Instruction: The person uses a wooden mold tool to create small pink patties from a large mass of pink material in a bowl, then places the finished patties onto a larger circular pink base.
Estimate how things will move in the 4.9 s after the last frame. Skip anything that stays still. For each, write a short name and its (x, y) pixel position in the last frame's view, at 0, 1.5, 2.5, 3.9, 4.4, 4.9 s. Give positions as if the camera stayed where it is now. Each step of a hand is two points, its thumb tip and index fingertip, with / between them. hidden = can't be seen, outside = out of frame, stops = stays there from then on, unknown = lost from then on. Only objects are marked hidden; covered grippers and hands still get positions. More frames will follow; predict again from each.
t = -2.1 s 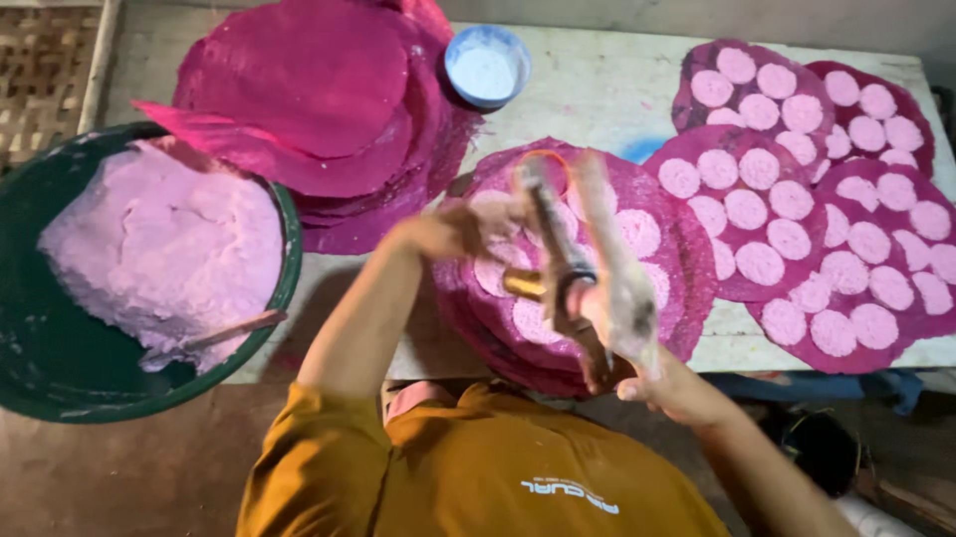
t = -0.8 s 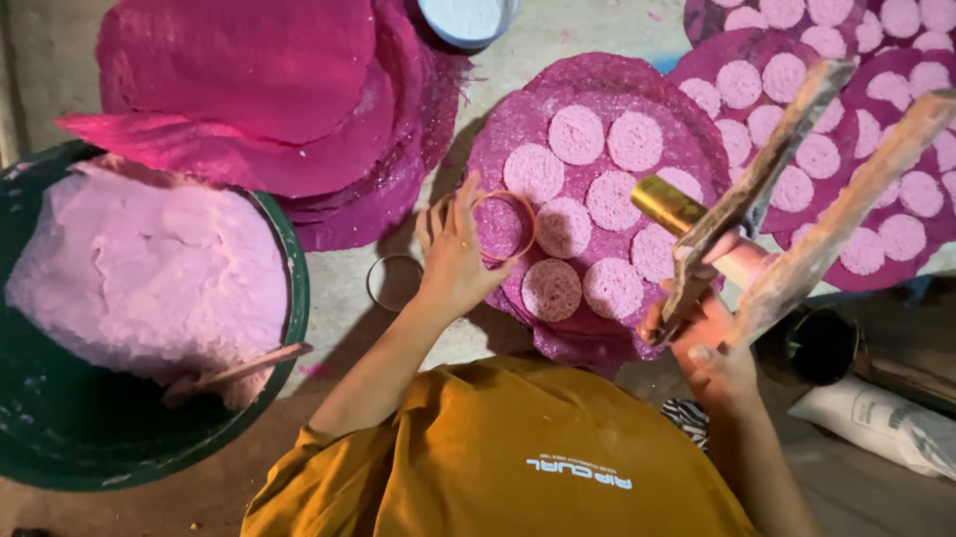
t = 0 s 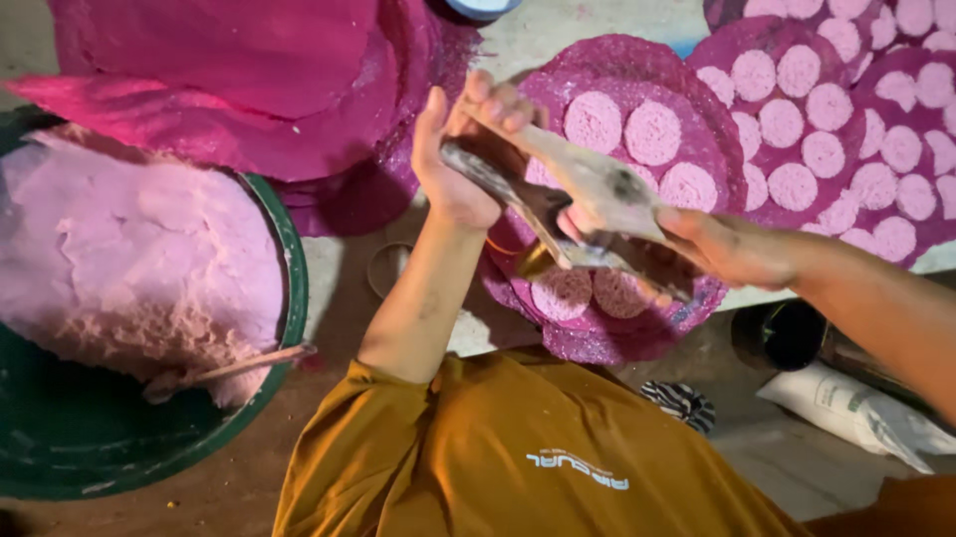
wooden dough press with brass barrel: (560, 224) (549, 190) (661, 170) (733, 239) (638, 151) (361, 115)
wooden press plunger: (609, 191) (574, 168) (702, 173) (778, 259) (673, 152) (342, 125)
orange plastic ring: (511, 239) (511, 239) (542, 224) (536, 220) (436, 259) (419, 298)
left hand: (424, 89)/(474, 109) (431, 75)/(460, 93) (505, 252)/(531, 223) (536, 260)/(511, 163) (455, 292)/(378, 215) (430, 342)/(373, 278)
right hand: (655, 212)/(616, 236) (619, 190)/(626, 237) (726, 245)/(650, 235) (773, 319)/(707, 268) (676, 242)/(620, 185) (384, 188)/(398, 140)

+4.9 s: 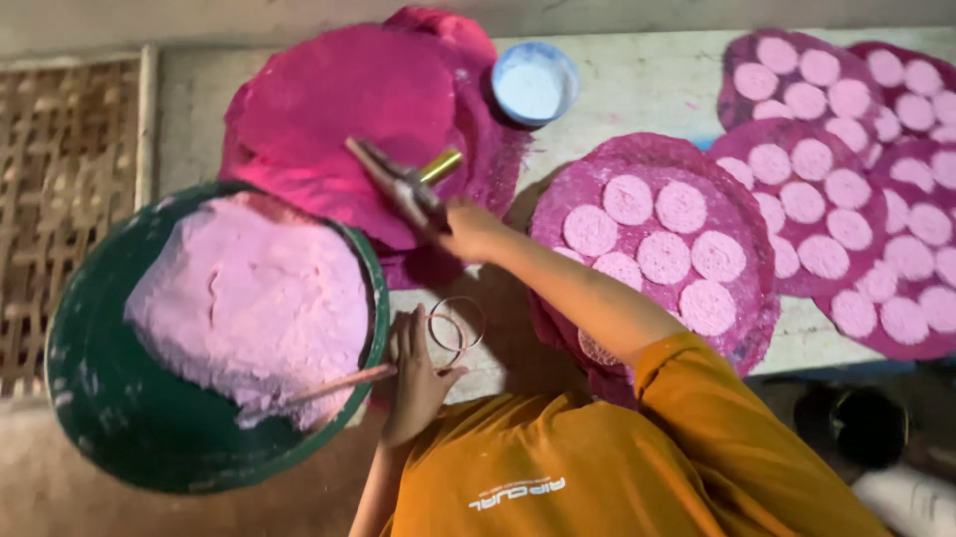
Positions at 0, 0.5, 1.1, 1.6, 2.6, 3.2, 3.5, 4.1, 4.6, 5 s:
orange plastic ring: (457, 324) (474, 336) stops
round pink sheet with patties: (654, 257) (657, 257) (639, 266) (610, 264) (650, 260) (848, 170) (847, 123) (732, 74) stops
stack of round magenta mesh mats: (657, 268) (657, 268) (657, 268) (657, 268) (657, 268) (657, 268) (657, 268) (657, 268) (671, 236) (654, 263)
left hand: (466, 368)/(419, 305) (528, 307)/(527, 275) (508, 313)/(492, 285) (532, 329)/(518, 325) (559, 295)/(548, 302) (728, 150)/(718, 149) (742, 105)/(733, 106) (640, 108)/(626, 95) (562, 275)/(516, 258) (543, 323)/(500, 300)
right hand: (431, 238)/(443, 202) (753, 231)/(765, 212) (737, 228)/(743, 228) (715, 219)/(715, 217) (730, 196)/(735, 194) (955, 92)/outside outside (784, 129)/(780, 130) (742, 223)/(747, 190) (719, 236)/(726, 195)

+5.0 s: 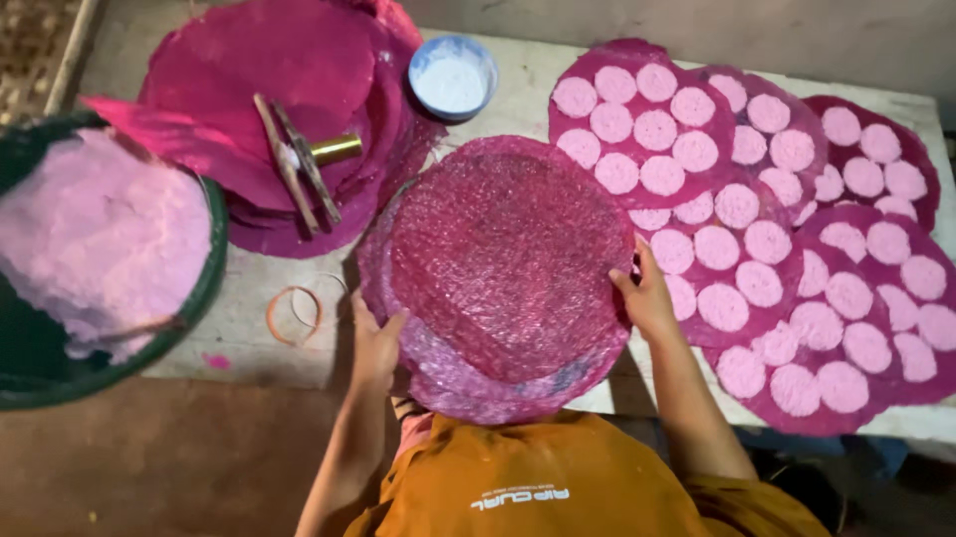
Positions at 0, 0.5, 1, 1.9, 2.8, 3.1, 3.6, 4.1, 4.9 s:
wooden dough press with brass barrel: (302, 160) (302, 160) (302, 160) (302, 160) (136, 257) (163, 391) (105, 371) (70, 287) (88, 314)
wooden press plunger: (285, 164) (285, 164) (285, 164) (285, 164) (144, 234) (202, 400) (234, 369) (71, 177) (52, 214)
orange plastic ring: (293, 315) (326, 306) (363, 276) (402, 293) stops
stack of round magenta mesh mats: (500, 276) (475, 258) stops
wooden-handled spatula: (134, 331) (134, 331) (134, 331) (134, 331) (134, 331) (134, 331) (134, 331) (134, 331) (119, 303)
left hand: (404, 315)/(373, 283) (333, 341)/(328, 314) (349, 317)/(351, 310) (318, 341)/(310, 314) outside (32, 416)/(76, 391) (9, 403)/(55, 381) outside outside
right hand: (612, 276)/(629, 237) (498, 349)/(510, 305) (470, 363)/(468, 348) (349, 235)/(355, 178) outside outside (23, 397)/(74, 356) (114, 258)/(104, 232) (192, 285)/(169, 278)

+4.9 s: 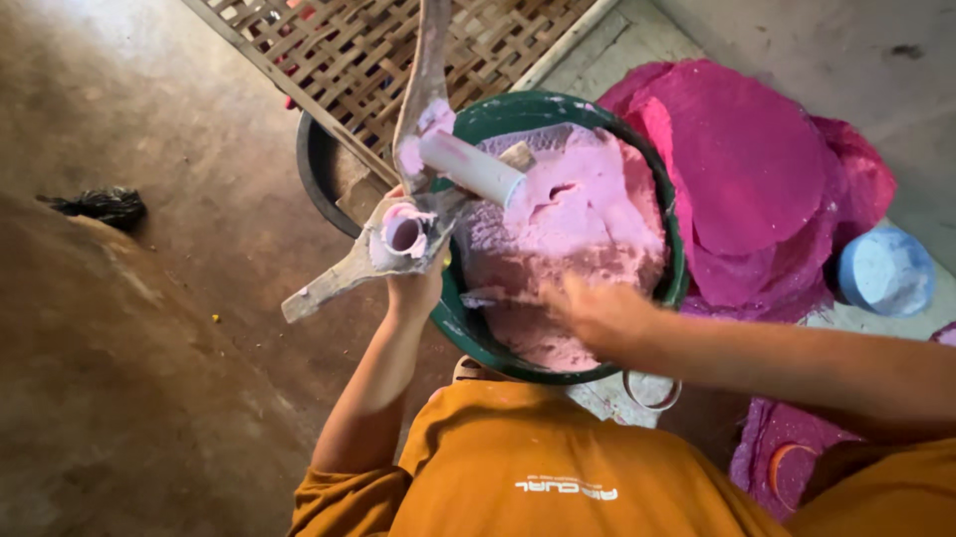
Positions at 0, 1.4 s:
wooden dough press with brass barrel: (400, 239) (521, 270)
wooden press plunger: (441, 149) (615, 198)
wooden-handled spatula: (530, 300) (708, 253)
left hand: (448, 230)/(419, 200) (549, 272)/(553, 218)
right hand: (574, 316)/(552, 293) (671, 269)/(655, 254)

